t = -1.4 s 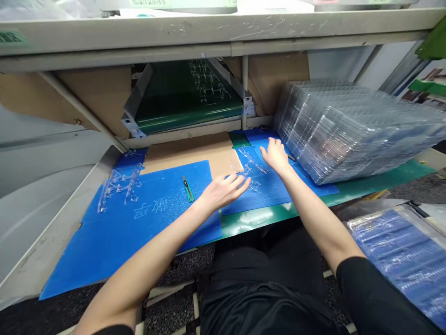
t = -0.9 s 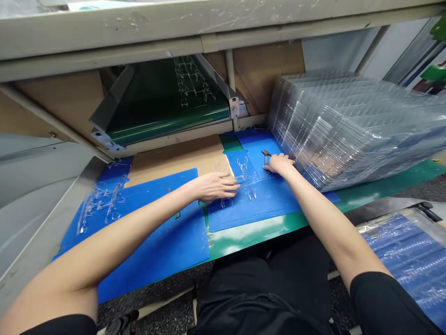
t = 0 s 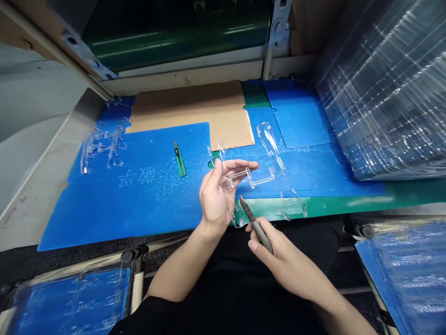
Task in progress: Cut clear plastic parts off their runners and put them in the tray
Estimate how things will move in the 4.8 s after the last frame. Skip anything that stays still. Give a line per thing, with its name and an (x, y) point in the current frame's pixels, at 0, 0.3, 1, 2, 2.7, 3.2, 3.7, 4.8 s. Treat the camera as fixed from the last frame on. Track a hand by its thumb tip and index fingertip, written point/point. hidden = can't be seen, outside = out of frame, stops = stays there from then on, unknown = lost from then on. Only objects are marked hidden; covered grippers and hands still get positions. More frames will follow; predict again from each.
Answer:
grey-handled cutting pliers: (254, 223) (251, 227) (250, 226) (279, 213) (322, 248) (302, 241) (288, 234) (277, 235)
clear plastic runner: (251, 178) (255, 190) (254, 197) (290, 185) (305, 195) (280, 203) (313, 170) (292, 207)
long clear plastic part: (226, 183) (231, 190) (228, 195) (261, 172) (264, 179) stops
long clear plastic part: (277, 160) (282, 174) (284, 185) (315, 182) (336, 210) (315, 201) (304, 154) (272, 205)
left hand: (219, 157)/(249, 166) (220, 165)/(251, 175) (220, 168)/(250, 182) (264, 152)/(264, 158) (331, 199)/(335, 203) (298, 192)/(304, 186) (315, 167)/(293, 169) (281, 203)/(264, 211)
right hand: (246, 240)/(248, 238) (244, 242)/(252, 246) (242, 245)/(241, 245) (278, 230)/(280, 234) (337, 274)/(325, 272) (308, 263)/(300, 262) (288, 249)/(283, 252) (275, 253)/(275, 255)

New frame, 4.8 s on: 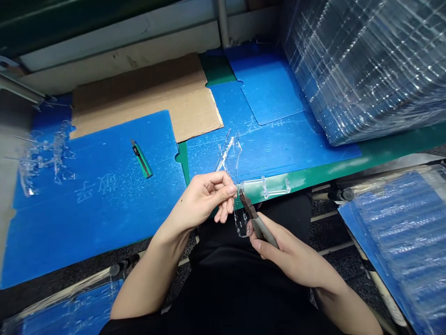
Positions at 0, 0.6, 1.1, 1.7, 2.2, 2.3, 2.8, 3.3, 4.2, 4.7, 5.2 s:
green utility knife: (142, 159) (142, 159) (142, 159) (142, 159) (142, 159) (142, 159) (142, 159) (132, 148) (254, 190) (247, 202) (242, 209)
grey-handled cutting pliers: (255, 219) (266, 193) (297, 207) (296, 162) (282, 108) stops
clear plastic runner: (265, 188) (268, 157) (240, 137) outside hidden hidden hidden hidden hidden hidden hidden
long clear plastic part: (238, 191) (261, 171) (256, 158) (256, 158) (256, 158) (255, 153) (66, 216) (60, 242) (200, 189) (205, 198) (209, 201)
left hand: (243, 187)/(231, 198) (277, 162)/(256, 174) (255, 141)/(250, 138) outside (133, 194)/(137, 200) (170, 195)/(174, 202) (6, 205)/(49, 187) outside/(0, 212) (200, 192)/(209, 184) (209, 200)/(219, 199) (213, 202)/(221, 202)
right hand: (249, 239)/(251, 240) (260, 203)/(264, 206) (299, 215)/(292, 217) (283, 171)/(283, 165) (253, 140)/(270, 143) (249, 152)/(267, 162) (96, 180)/(129, 179) (135, 154)/(129, 151) (252, 191)/(249, 193) (248, 205)/(236, 196) (246, 214)/(233, 192)

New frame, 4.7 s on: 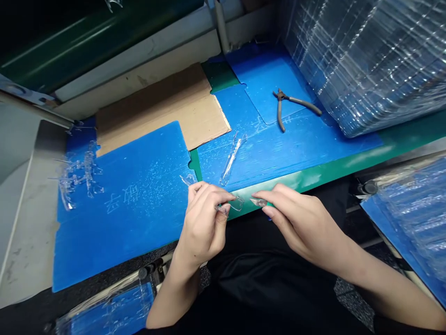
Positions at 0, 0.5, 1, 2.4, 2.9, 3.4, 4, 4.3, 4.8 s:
green utility knife: (263, 204) (259, 211) (266, 191) (262, 226) (259, 222) (255, 218) (278, 195) (283, 203) (277, 209)
long clear plastic part: (222, 203) (226, 205) (229, 213) (250, 232) (248, 229) (245, 225) (256, 235) (252, 243) (254, 251)
left hand: (226, 205)/(236, 203) (230, 206)/(238, 206) (233, 215)/(243, 215) (249, 228)/(255, 236) (246, 224)/(251, 233) (244, 220)/(248, 229) (253, 236)/(258, 239) (250, 244)/(257, 252) (254, 251)/(262, 262)
right hand: (265, 207)/(252, 199) (264, 216)/(249, 195) (269, 198)/(257, 182) (270, 232)/(251, 207) (266, 231)/(250, 204) (262, 228)/(244, 202) (280, 204)/(269, 177) (261, 215)/(260, 189) (250, 227)/(250, 204)

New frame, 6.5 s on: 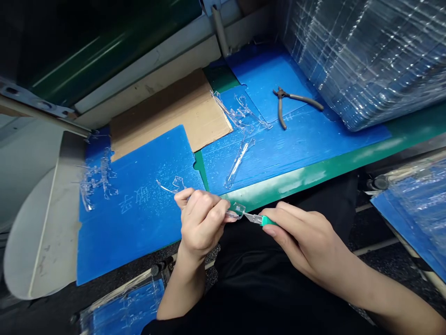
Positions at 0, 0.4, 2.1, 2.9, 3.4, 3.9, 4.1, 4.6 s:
green utility knife: (264, 221) (268, 221) outside outside (286, 199) (263, 210) (264, 206) (267, 194)
long clear plastic part: (238, 162) (238, 162) hidden (256, 147) (228, 202) (224, 203) (225, 203) (244, 219)
long clear plastic part: (220, 207) (225, 209) outside hidden hidden hidden hidden hidden
right hand: (266, 223)/(262, 228) (270, 224)/(265, 228) outside unknown

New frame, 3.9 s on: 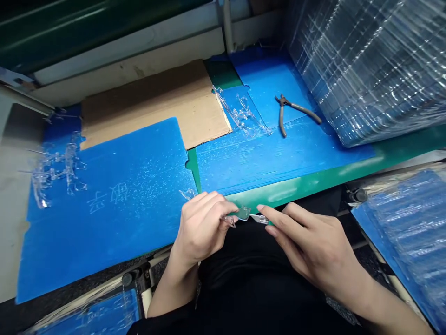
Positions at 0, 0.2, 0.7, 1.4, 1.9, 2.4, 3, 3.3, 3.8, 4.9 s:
green utility knife: (266, 221) (267, 218) (272, 205) (278, 236) (284, 211) (298, 214) (302, 209) (314, 209) (297, 225) (280, 246)
long clear plastic part: (226, 214) (227, 214) (253, 236) (265, 243) (271, 244) (267, 240) (221, 207) (238, 190) (252, 218) (237, 232)
left hand: (235, 215)/(237, 215) (237, 216)/(237, 215) (248, 247)/(264, 242) (257, 242)/(268, 253) (263, 246)/(277, 255) (257, 243)/(273, 246) (189, 206)/(208, 204) (192, 200)/(192, 180) (262, 221)/(259, 216) (252, 243)/(247, 227)
right hand: (271, 225)/(259, 207) (272, 224)/(260, 206) (279, 214)/(263, 195) (288, 242)/(267, 216) (290, 220)/(274, 198) (299, 223)/(286, 203) (274, 212)/(272, 202) (287, 200)/(283, 202) (265, 223)/(269, 231) (284, 253)/(271, 234)

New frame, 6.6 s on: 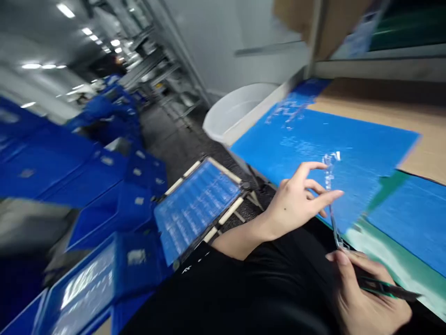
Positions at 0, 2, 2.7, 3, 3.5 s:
green utility knife: (383, 288) outside outside stops
grey-handled cutting pliers: outside outside outside hidden (424, 289)
clear plastic runner with two parts: outside outside (441, 169) (442, 193) outside
left hand: (350, 198)/(328, 170) (363, 156)/(373, 153) outside outside/(425, 172) outside/(429, 220)
right hand: (331, 251)/(336, 255) outside outside unknown

